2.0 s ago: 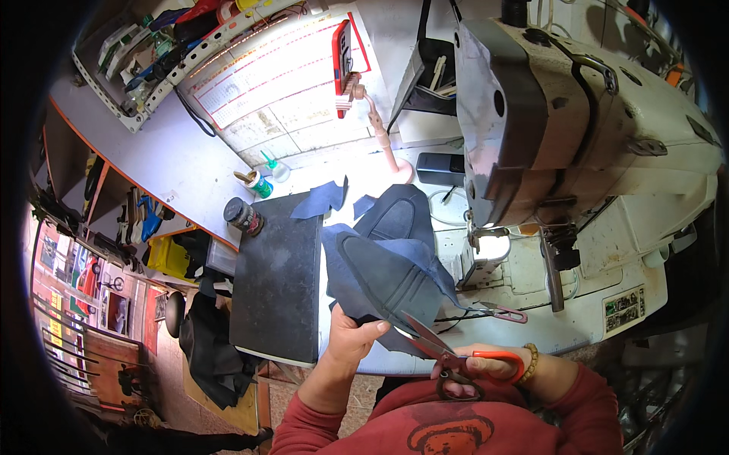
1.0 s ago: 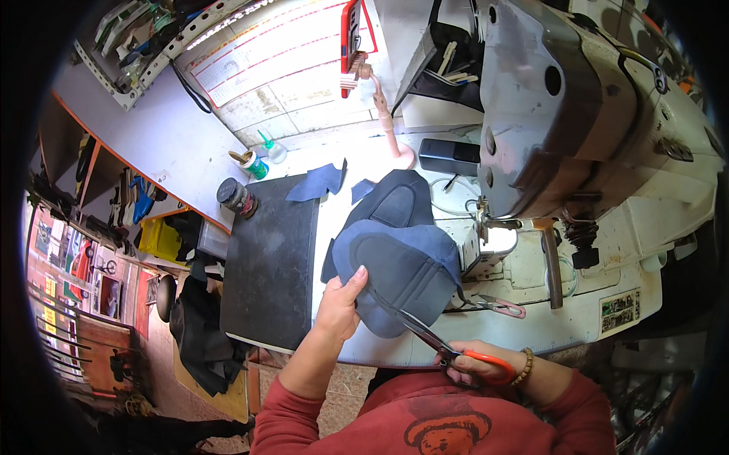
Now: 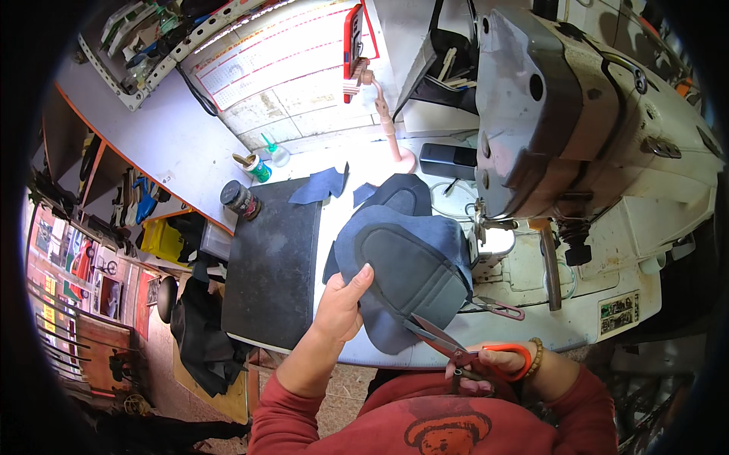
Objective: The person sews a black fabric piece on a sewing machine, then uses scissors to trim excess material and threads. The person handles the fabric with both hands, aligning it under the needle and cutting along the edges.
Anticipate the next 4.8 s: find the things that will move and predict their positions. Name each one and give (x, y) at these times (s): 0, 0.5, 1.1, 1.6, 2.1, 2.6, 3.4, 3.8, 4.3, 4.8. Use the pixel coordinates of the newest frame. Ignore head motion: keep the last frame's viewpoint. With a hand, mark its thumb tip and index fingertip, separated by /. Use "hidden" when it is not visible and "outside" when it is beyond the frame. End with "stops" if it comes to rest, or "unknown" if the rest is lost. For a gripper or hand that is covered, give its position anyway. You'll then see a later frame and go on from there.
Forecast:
large orange-handled scissors: (462, 357) (461, 357) (457, 360) (453, 361) (457, 359) (459, 355) (451, 350) (465, 352) (537, 271) (540, 264)
black and blue stitched fabric piece: (404, 273) (408, 274) (403, 277) (400, 279) (404, 278) (404, 273) (406, 281) (391, 284) (395, 301) (415, 322)
left hand: (366, 267)/(380, 256) (373, 267)/(387, 258) (359, 269)/(377, 265) (351, 271)/(377, 271) (361, 274)/(377, 285) (386, 306)/(396, 286) (389, 296)/(398, 281) (367, 288)/(374, 278) (394, 305)/(399, 306) (413, 325)/(420, 316)
right hand: (484, 351)/(447, 376) (475, 352)/(442, 373) (464, 367)/(440, 376) (457, 374)/(438, 378) (478, 355)/(439, 377) (486, 348)/(444, 376) (475, 340)/(434, 368) (475, 366)/(457, 358) (543, 288)/(548, 266) (424, 327)/(426, 318)

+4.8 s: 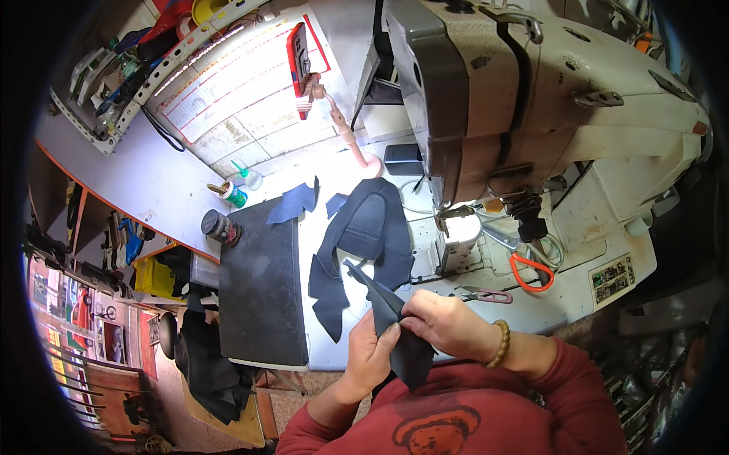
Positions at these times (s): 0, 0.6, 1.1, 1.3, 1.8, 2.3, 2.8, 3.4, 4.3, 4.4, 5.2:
black and blue stitched fabric piece: (396, 321) (396, 317) (395, 317) (392, 300) (393, 293) (394, 294) (396, 286) (394, 281) (401, 306) (401, 306) (399, 322)
left hand: (395, 324)/(401, 314) (397, 326)/(402, 316) (396, 327)/(402, 315) (403, 331)/(404, 317) (380, 313)/(383, 304) (390, 316)/(394, 310) (395, 322)/(397, 312) (388, 315)/(385, 309) (407, 317)/(405, 310) (405, 318)/(405, 309) (394, 320)/(403, 311)
right hand: (406, 325)/(406, 315) (411, 326)/(414, 318) (412, 329)/(412, 321) (408, 327)/(413, 314) (402, 329)/(406, 316) (400, 316)/(406, 310) (401, 304)/(406, 300) (397, 301)/(404, 300) (407, 308)/(410, 304) (406, 309)/(410, 304) (410, 320)/(411, 315)

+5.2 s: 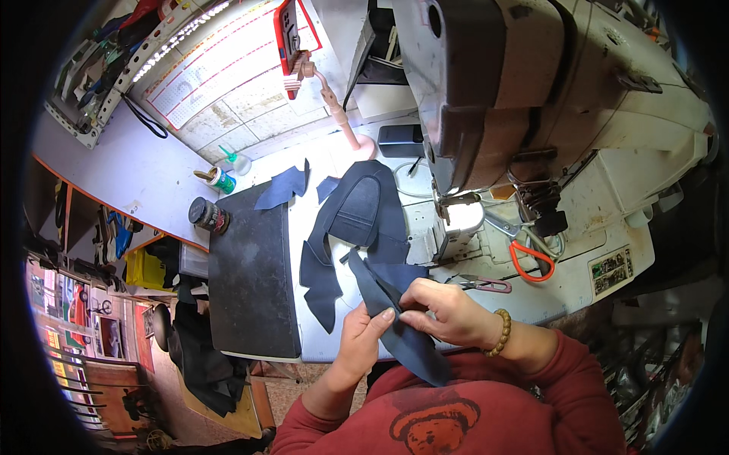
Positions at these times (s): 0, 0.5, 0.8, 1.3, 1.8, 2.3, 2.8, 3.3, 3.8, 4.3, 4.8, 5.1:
large orange-handled scissors: (514, 233) (514, 233) (514, 233) (514, 233) (514, 233) (514, 233) (521, 236) (523, 273) (463, 346) (455, 346) (443, 343) (436, 335)
black and blue stitched fabric piece: (395, 314) (396, 314) (395, 313) (397, 319) (394, 311) (393, 304) (396, 302) (386, 289) (382, 265) (384, 264) (382, 269) (378, 260)
left hand: (390, 312)/(399, 303) (388, 310)/(397, 299) (389, 309)/(398, 299) (386, 312)/(399, 301) (386, 313)/(396, 298) (383, 307)/(390, 288) (371, 297)/(372, 279) (362, 291)/(362, 270) (356, 297)/(352, 267) (356, 295)/(351, 268) (359, 296)/(354, 267) (355, 291)/(352, 266)
right hand: (407, 313)/(408, 307) (409, 314)/(407, 307) (411, 315)/(410, 308) (408, 315)/(410, 319) (407, 320)/(413, 314) (414, 316)/(411, 310) (530, 259)/(530, 243) (529, 300)/(532, 264) (479, 362)/(452, 353) (477, 346)/(441, 359) (474, 330)/(428, 361) (467, 313)/(420, 354)

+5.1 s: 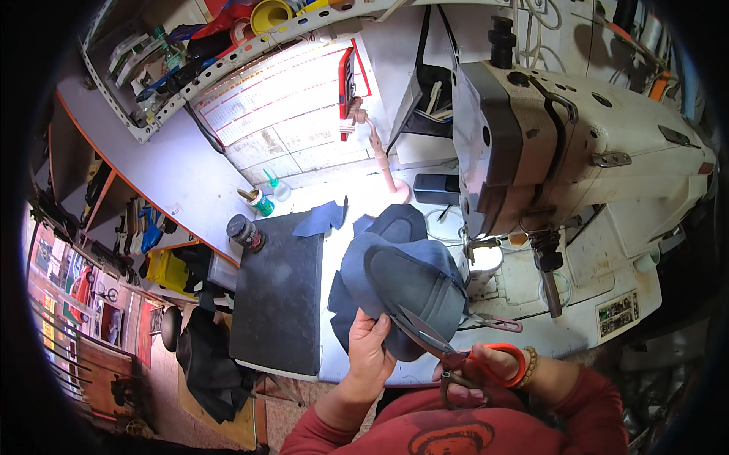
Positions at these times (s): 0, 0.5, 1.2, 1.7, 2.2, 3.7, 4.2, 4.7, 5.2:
large orange-handled scissors: (452, 358) (451, 355) (453, 357) (449, 353) (455, 354) (457, 364) (451, 373) (437, 372) (437, 366)
black and blue stitched fabric piece: (408, 290) (407, 287) (409, 296) (414, 304) (416, 308) (422, 318) (419, 329) (404, 304) (404, 296)
left hand: (385, 315)/(385, 293) (382, 315)/(386, 293) (371, 307)/(382, 305) (386, 316)/(396, 323) (366, 306)/(385, 300) (362, 301)/(399, 299) (384, 316)/(398, 301) (362, 316)/(365, 301) (357, 318)/(357, 303)
right hand: (480, 341)/(434, 377) (470, 353)/(436, 373) (473, 366)/(445, 376) (468, 355)/(435, 372) (467, 368)/(446, 372) (470, 370)/(452, 386) (465, 382)/(449, 393) (450, 366)/(423, 392) (451, 375)/(430, 383)

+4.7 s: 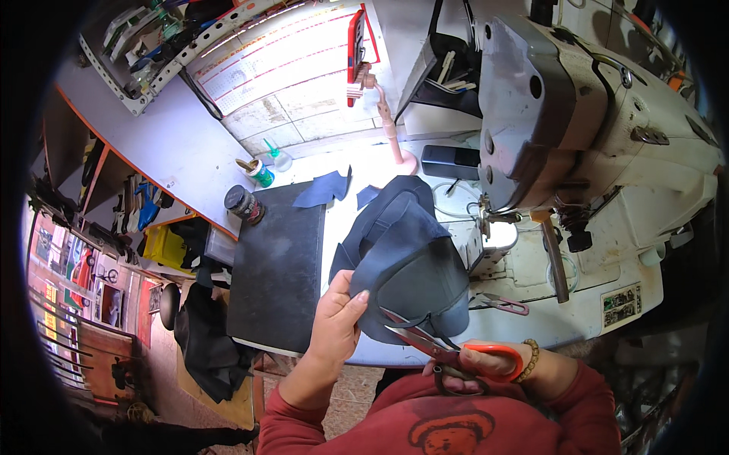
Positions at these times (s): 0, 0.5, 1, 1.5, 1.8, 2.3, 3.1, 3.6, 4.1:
large orange-handled scissors: (447, 356) (447, 349) (446, 351) (462, 353) (456, 355) (456, 358) (463, 357) (460, 359) (449, 356)
black and blue stitched fabric piece: (412, 281) (413, 273) (413, 269) (423, 284) (416, 282) (418, 280) (410, 281) (399, 277) (391, 276)
left hand: (367, 293)/(371, 277) (362, 296)/(362, 280) (374, 304)/(370, 288) (390, 282)/(403, 281) (388, 286)/(404, 280) (391, 291)/(408, 280) (376, 281)/(391, 274) (365, 288)/(378, 277) (361, 296)/(371, 277)
right hand: (459, 350)/(428, 376) (460, 359)/(436, 367) (457, 356)/(433, 366) (468, 367)/(453, 363) (471, 360)/(446, 372) (473, 361)/(445, 375) (477, 366)/(456, 374) (479, 356)/(443, 375) (467, 356)/(435, 375)

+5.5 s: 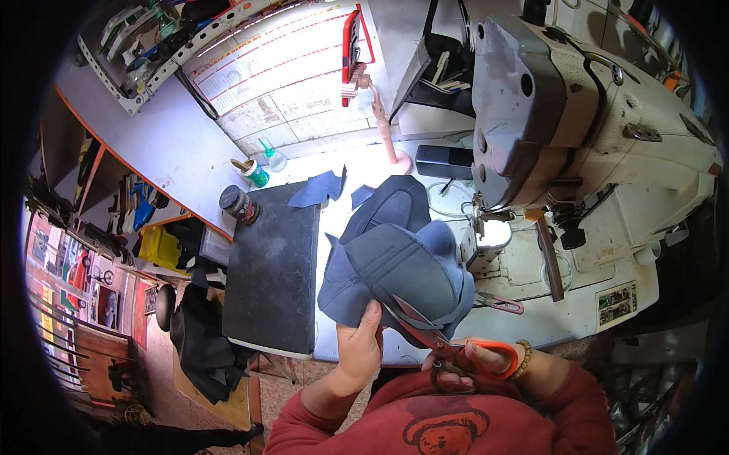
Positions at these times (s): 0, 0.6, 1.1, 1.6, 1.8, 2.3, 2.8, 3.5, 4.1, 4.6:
large orange-handled scissors: (445, 349) (451, 345) (443, 343) (451, 342) (476, 315) (400, 278) (400, 287) (449, 304) (465, 346) (465, 343)
black and blue stitched fabric piece: (395, 278) (400, 278) (395, 273) (392, 278) (380, 283) (398, 327) (409, 335) (397, 296) (414, 279) (410, 275)
left hand: (371, 302)/(369, 275) (359, 282)/(362, 259) (363, 287)/(357, 263) (366, 291)/(354, 269) (367, 303)/(361, 284) (378, 322)/(377, 298) (394, 321)/(388, 288) (369, 293)/(371, 292) (376, 283)/(371, 273) (373, 280)/(367, 271)
right hand: (468, 346)/(426, 368) (468, 343)/(435, 366) (462, 338)/(420, 362) (459, 351)/(442, 355) (467, 346)/(457, 317) (406, 301)/(390, 268) (417, 312)/(398, 276) (430, 326)/(424, 290) (480, 353)/(452, 362) (493, 328)/(451, 368)

